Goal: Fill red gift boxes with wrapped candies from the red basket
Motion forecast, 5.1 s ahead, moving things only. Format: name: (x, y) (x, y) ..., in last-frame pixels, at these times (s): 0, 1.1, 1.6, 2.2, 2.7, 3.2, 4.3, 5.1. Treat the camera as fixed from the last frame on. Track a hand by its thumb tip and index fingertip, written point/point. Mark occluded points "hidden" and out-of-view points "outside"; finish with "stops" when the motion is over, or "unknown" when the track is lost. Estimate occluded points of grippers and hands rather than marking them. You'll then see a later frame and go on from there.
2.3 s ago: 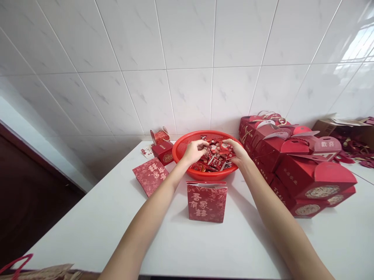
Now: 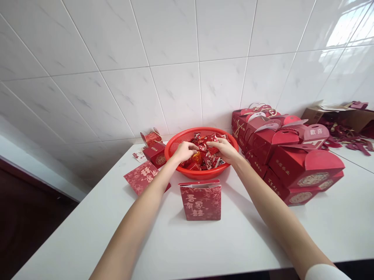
handful of red wrapped candies: (215, 146) (217, 146) (216, 144) (217, 144) (214, 144) (223, 138) stops
left hand: (196, 152)/(200, 151) (202, 173)/(210, 173) (204, 175)/(209, 176) (207, 150)/(204, 148) (201, 144)/(196, 132) (198, 148)/(202, 148) (182, 156)/(190, 150) (198, 155)/(196, 154)
right hand: (204, 144)/(207, 145) (205, 143)/(208, 144) (205, 143)/(208, 144) (207, 139)/(210, 141) (204, 144)/(207, 143) (215, 133)/(220, 135) (220, 132)/(223, 133) (216, 133)/(220, 134)

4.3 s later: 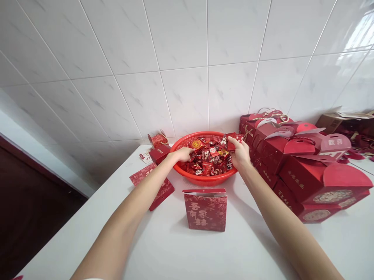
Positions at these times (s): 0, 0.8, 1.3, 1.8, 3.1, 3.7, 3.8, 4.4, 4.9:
red floral gift box with gold characters: (206, 211) (206, 211) (206, 211) (206, 211) (212, 202) (218, 202) stops
handful of red wrapped candies: (233, 142) (230, 143) (230, 143) (230, 136) (227, 168) (231, 168) (230, 167) (231, 153) (220, 176)
orange-red wrapped candy: hidden hidden hidden (196, 168) (206, 177) (207, 183) (209, 183) hidden hidden
left hand: (187, 159)/(196, 153) (203, 159)/(201, 157) (206, 149)/(203, 149) (192, 172)/(196, 157) (200, 176)/(215, 174) (202, 178)/(214, 171) (206, 179)/(216, 173) (215, 191)/(217, 177) (217, 194)/(213, 186)
right hand: (227, 137)/(231, 139) (223, 138)/(227, 139) (222, 139)/(226, 141) (222, 134)/(225, 136) (220, 175)/(215, 170) (226, 175)/(224, 171) (225, 175)/(222, 170) (221, 160)/(218, 155) (207, 181)/(219, 177)

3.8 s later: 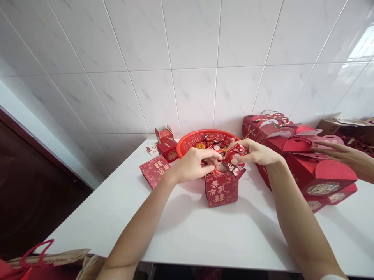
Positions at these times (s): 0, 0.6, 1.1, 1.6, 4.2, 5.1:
red floral gift box with gold characters: (221, 187) (222, 186) (223, 188) (222, 186) (320, 142) (320, 142)
handful of red wrapped candies: (236, 157) (237, 144) (226, 164) hidden hidden hidden
left hand: (213, 167)/(223, 163) (220, 178)/(222, 167) (222, 180)/(218, 175) (222, 177)/(220, 169) (166, 141)/(167, 138) (166, 162)/(161, 162)
right hand: (231, 163)/(227, 160) (229, 150)/(225, 147) (215, 167)/(225, 166) (219, 153)/(219, 155) (340, 119)/(347, 110) (187, 186)/(172, 176)

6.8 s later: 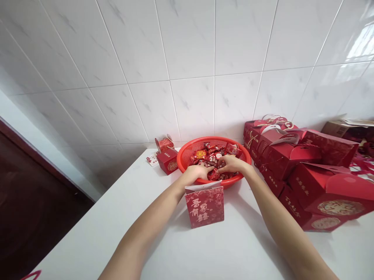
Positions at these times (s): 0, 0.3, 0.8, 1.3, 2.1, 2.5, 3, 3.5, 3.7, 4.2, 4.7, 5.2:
handful of red and white wrapped candies: hidden hidden hidden (222, 158) (214, 160) (219, 153) (221, 151) (224, 151) stops
left hand: (210, 187)/(215, 174) (205, 185)/(207, 182) (206, 183)/(209, 182) (214, 165)/(219, 155) (215, 165)/(220, 154) (212, 175)/(214, 164) (208, 179)/(208, 180) (209, 177)/(210, 176) (212, 159)/(211, 164) (201, 158)/(205, 154) (212, 185)/(217, 181) (207, 184)/(207, 182)
right hand: (217, 174)/(220, 169) (220, 179)/(224, 174) (222, 169)/(223, 168) (219, 151)/(219, 155) (212, 162)/(214, 164) (215, 152)/(223, 156) (218, 152)/(224, 153) (221, 152)/(227, 151) (223, 150)/(226, 148) (222, 150)/(226, 149) stops

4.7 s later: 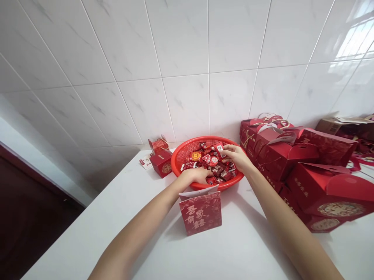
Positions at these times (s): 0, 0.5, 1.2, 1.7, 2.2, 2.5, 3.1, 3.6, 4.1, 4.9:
handful of red and white wrapped candies: (221, 151) (222, 151) (223, 151) (219, 156) (222, 153) (216, 159) (216, 154) (223, 143) (214, 166) (205, 193)
left hand: (208, 188)/(213, 183) (203, 187)/(203, 185) (213, 159)/(211, 158) (212, 156)/(212, 155) (214, 156)/(207, 155) (214, 163)/(209, 160) (214, 156)/(214, 152) (190, 200)/(193, 199) (196, 184)/(206, 188) (198, 208)/(206, 197)
right hand: (217, 151)/(222, 150) (217, 152)/(221, 152) (218, 151)/(222, 151) (215, 157)/(217, 155) (218, 153)/(215, 151) (213, 160)/(215, 159) (215, 155)/(218, 154) (225, 142)/(230, 141) (219, 166)/(221, 165) (207, 189)/(204, 194)

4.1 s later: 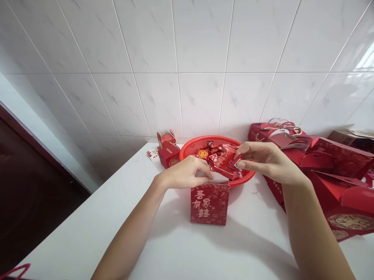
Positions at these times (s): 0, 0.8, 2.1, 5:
red floral gift box with gold characters: (210, 202) (212, 208) (235, 197) hidden
handful of red and white wrapped candies: (230, 163) (218, 189) hidden hidden
left hand: (207, 180)/(217, 185) (209, 203)/(216, 193) (217, 176)/(233, 148) (217, 174)/(219, 171)
right hand: (237, 164)/(237, 164) (220, 186)/(217, 190) (240, 160)/(237, 160) unknown

